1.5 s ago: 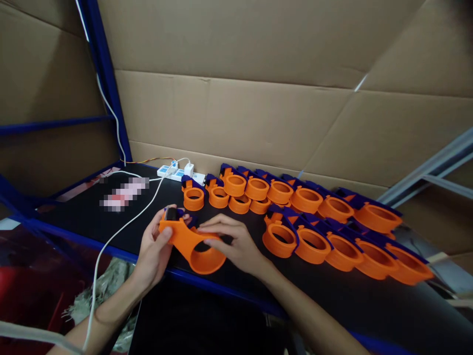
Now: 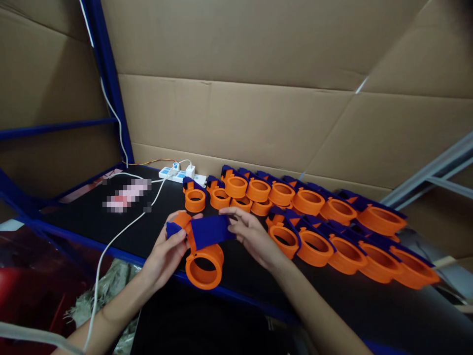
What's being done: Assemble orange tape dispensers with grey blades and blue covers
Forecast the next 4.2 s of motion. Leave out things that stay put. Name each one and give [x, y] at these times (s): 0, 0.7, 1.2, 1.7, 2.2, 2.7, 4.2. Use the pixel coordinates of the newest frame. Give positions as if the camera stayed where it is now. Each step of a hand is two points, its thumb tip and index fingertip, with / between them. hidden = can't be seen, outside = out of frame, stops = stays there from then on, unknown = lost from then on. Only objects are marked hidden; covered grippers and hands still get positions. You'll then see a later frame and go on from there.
orange tape dispenser with grey blade: [198, 253] [201, 260] [197, 250] [196, 247] [196, 256] [196, 255] [215, 189]
blue plastic cover: [211, 231] [202, 229] [202, 232] [213, 249] [217, 261] [217, 264] [218, 173]
left hand: [185, 227]/[182, 206] [188, 228]/[189, 216] [183, 231]/[177, 216] [203, 259]/[186, 221] [207, 278]/[195, 230] [206, 287]/[197, 227] [197, 207]/[200, 199]
right hand: [229, 227]/[220, 206] [211, 244]/[203, 218] [208, 245]/[203, 223] [209, 238]/[209, 233] [214, 245]/[220, 241] [217, 247]/[221, 240] [222, 179]/[221, 170]

